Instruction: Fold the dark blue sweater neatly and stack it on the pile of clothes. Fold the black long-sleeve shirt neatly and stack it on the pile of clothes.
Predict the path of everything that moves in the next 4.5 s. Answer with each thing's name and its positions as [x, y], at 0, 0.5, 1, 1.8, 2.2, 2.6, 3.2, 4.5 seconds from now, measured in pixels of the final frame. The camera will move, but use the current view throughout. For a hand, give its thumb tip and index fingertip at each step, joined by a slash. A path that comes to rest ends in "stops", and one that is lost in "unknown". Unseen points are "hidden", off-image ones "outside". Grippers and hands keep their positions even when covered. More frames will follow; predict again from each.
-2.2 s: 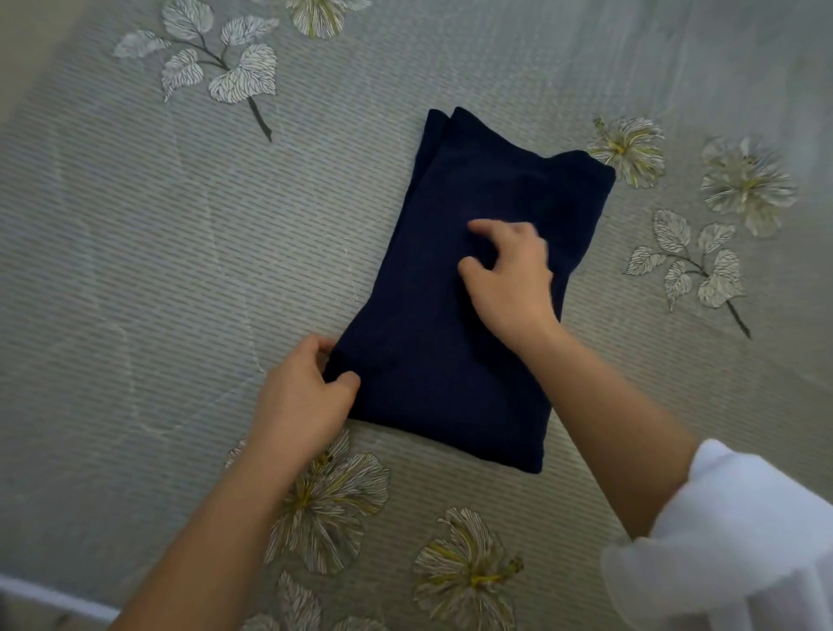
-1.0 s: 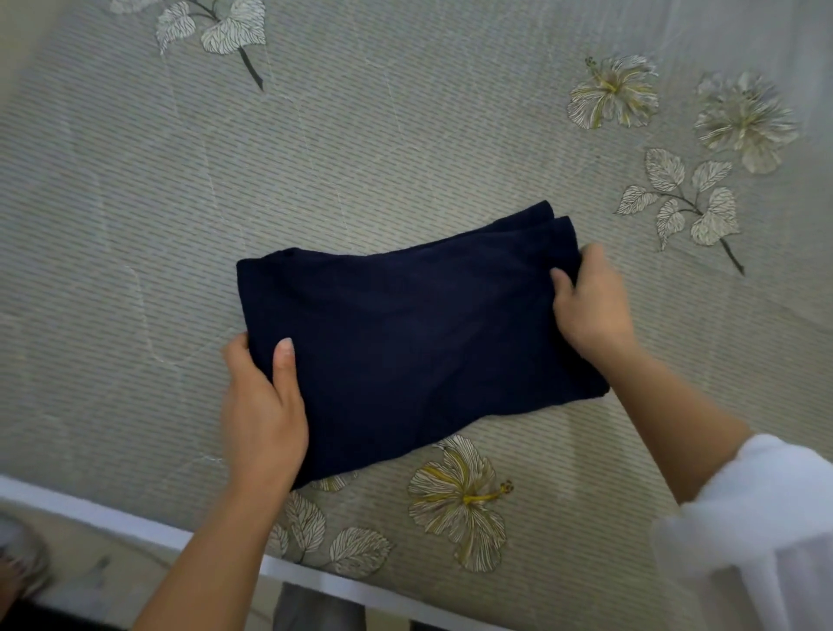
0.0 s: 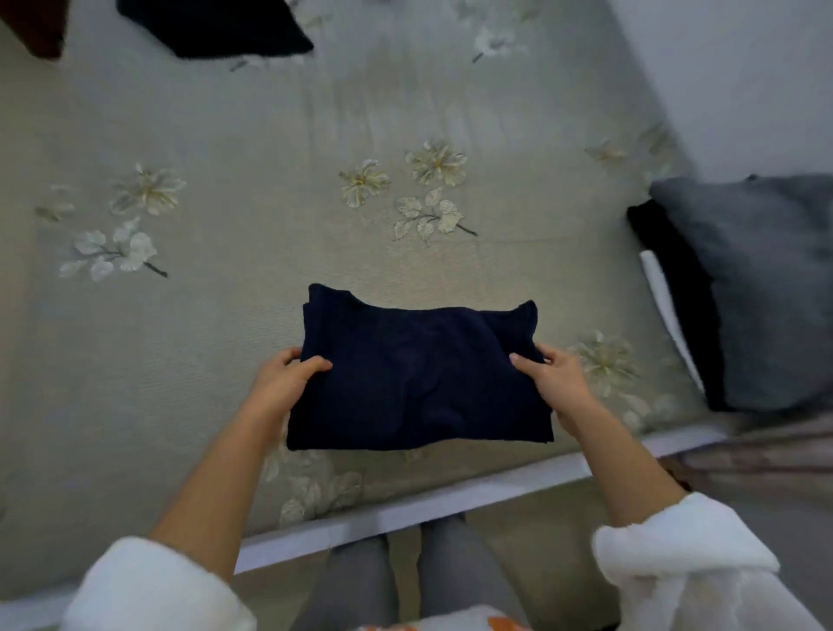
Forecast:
dark blue sweater: [419, 375] [665, 348] outside [772, 269] [793, 259] stops
left hand: [330, 359]/[324, 352] [606, 280]/[606, 276] outside [758, 258]/[734, 225] [744, 282]/[713, 252] [528, 333]/[495, 310] outside outside
right hand: [509, 356]/[508, 344] [816, 376]/[827, 371] outside [785, 339]/[792, 311] [785, 316]/[786, 295] [587, 347]/[580, 311] [26, 554]/[23, 463] outside

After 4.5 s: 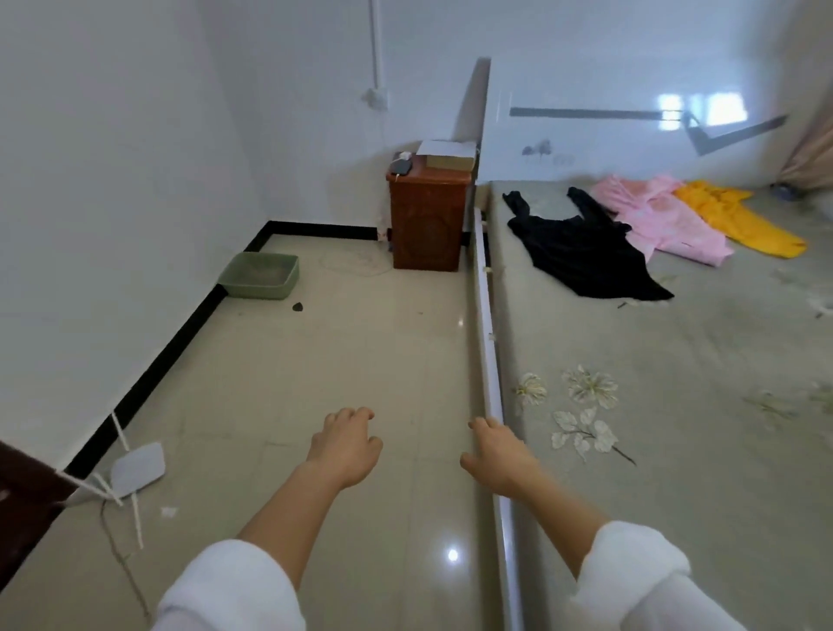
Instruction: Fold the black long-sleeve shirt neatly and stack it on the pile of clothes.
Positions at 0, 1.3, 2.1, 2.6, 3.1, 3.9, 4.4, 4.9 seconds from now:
black long-sleeve shirt: [586, 254] [586, 254] [586, 254] [586, 254] [582, 254] [577, 221] [556, 205] [567, 176]
left hand: [375, 430]/[370, 406] [492, 219]/[495, 214] [514, 195]/[516, 198] [529, 208]/[533, 207] [522, 221]/[522, 212] [581, 180]/[580, 191] [571, 152]/[562, 146] [588, 76]/[579, 91]
right hand: [463, 452]/[471, 423] [533, 232]/[546, 233] [540, 207]/[548, 213] [541, 214]/[547, 223] [554, 222]/[568, 230] [584, 159]/[579, 165] [542, 163]/[543, 167] [561, 140]/[564, 145]

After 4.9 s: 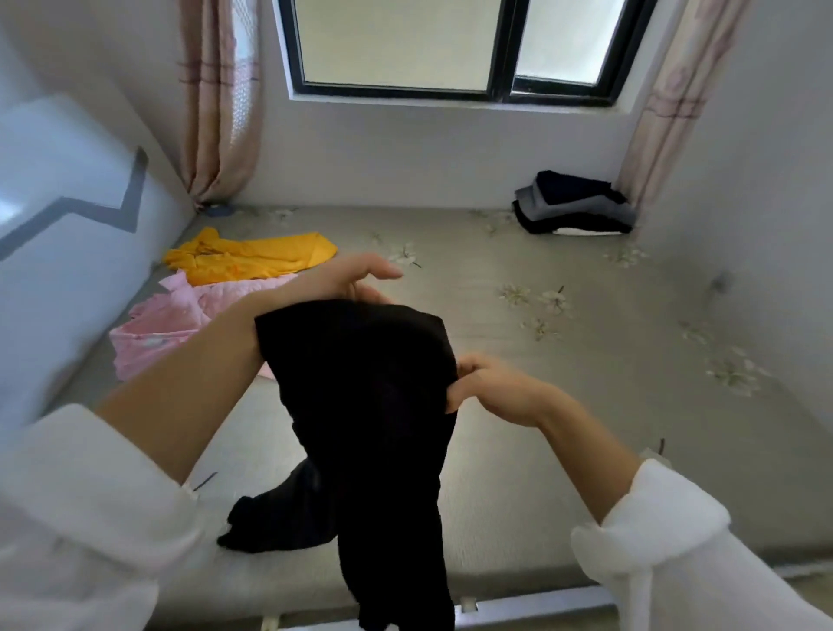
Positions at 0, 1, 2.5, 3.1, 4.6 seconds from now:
black long-sleeve shirt: [371, 416] [509, 328] [539, 392] [536, 396] [510, 410]
left hand: [394, 287]/[405, 325] [456, 284]/[483, 277] [520, 467]/[521, 458] [535, 464]/[533, 463] [453, 327]/[456, 331]
right hand: [451, 410]/[444, 407] [633, 308]/[632, 275] [658, 441]/[636, 434] [613, 462]/[621, 465] [562, 327]/[567, 329]

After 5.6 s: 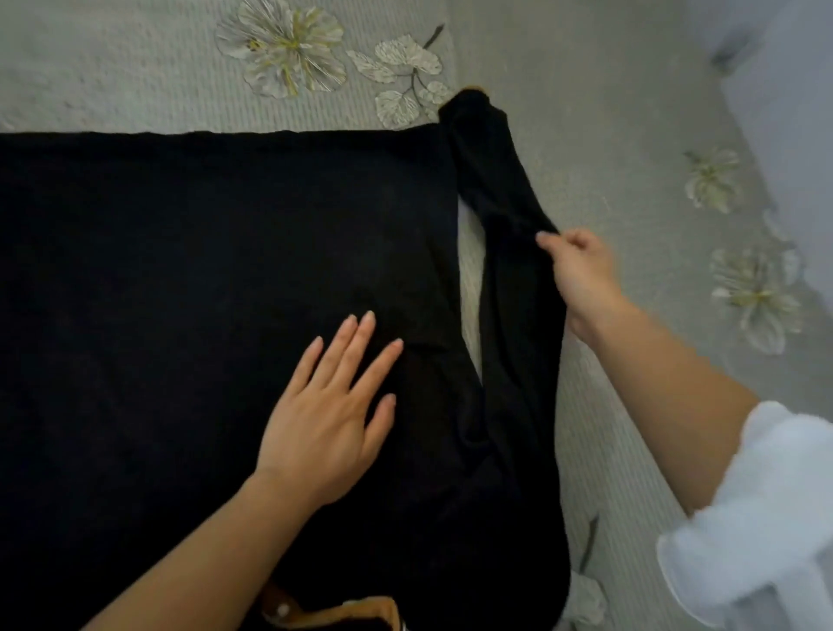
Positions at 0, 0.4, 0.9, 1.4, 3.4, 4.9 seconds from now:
black long-sleeve shirt: [234, 364] [251, 414] [284, 616] [224, 471] [271, 445] [243, 468]
left hand: [389, 398]/[390, 343] [485, 499]/[458, 417] [551, 602]/[516, 503] [473, 585]/[505, 542] [167, 119]/[170, 138] outside
right hand: [536, 237]/[537, 250] outside [469, 304]/[468, 240] [490, 482]/[479, 429] [551, 407]/[543, 408] [127, 620]/[124, 507]

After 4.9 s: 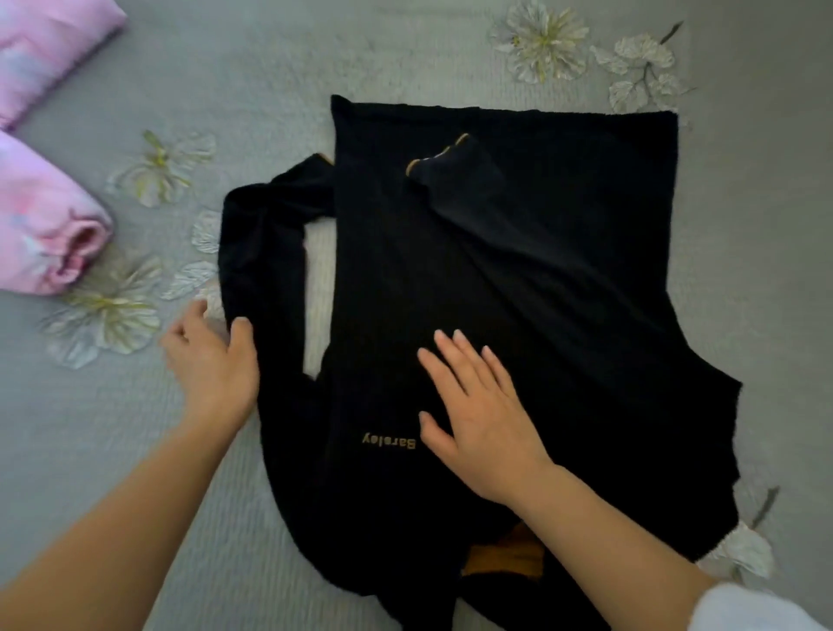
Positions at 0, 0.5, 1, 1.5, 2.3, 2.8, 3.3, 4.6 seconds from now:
black long-sleeve shirt: [501, 338] [472, 345] [429, 360] [496, 335] [489, 335] [504, 345] [499, 337] [508, 353]
left hand: [241, 317]/[203, 299] [161, 346]/[181, 346] [159, 354]/[110, 342] [383, 477]/[376, 413] [377, 510]/[390, 436] [384, 483]/[400, 416] [389, 472]/[408, 394] [381, 618]/[422, 515]
right hand: [418, 412]/[420, 345] [357, 446]/[361, 368] [356, 442]/[350, 373] [310, 337]/[322, 291] [510, 204]/[505, 210] [627, 214]/[614, 223] [537, 225]/[526, 230] [625, 630]/[566, 521]

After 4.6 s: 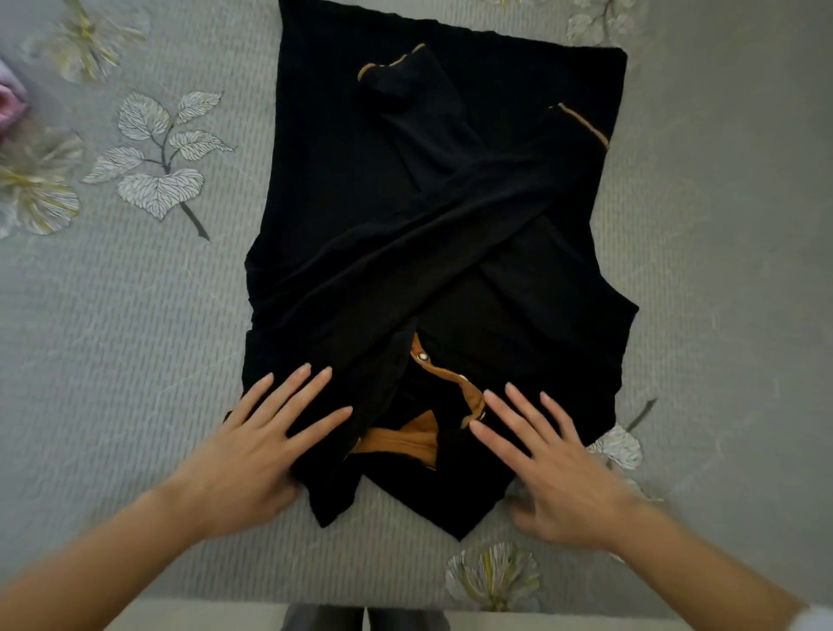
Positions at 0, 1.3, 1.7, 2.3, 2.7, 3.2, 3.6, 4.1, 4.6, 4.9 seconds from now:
black long-sleeve shirt: [436, 267] [411, 284] [413, 281] [387, 312] [384, 312] [277, 310] [273, 303] [268, 358] [274, 351] [278, 354]
left hand: [292, 490]/[339, 406] [248, 205]/[226, 186] [255, 309]/[240, 314] [441, 424]/[410, 358] [519, 454]/[513, 382] [281, 385]/[275, 343] [196, 431]/[209, 425] [127, 410]/[142, 406] [213, 398]/[163, 366] [192, 406]/[118, 376]
right hand: [508, 507]/[469, 416] [543, 238]/[548, 215] [553, 325]/[582, 317] [584, 326]/[587, 334] [525, 294]/[558, 287] [368, 188]/[385, 167] [357, 231]/[388, 196] [385, 341]/[408, 340] [352, 278]/[361, 237] [354, 284]/[418, 240]

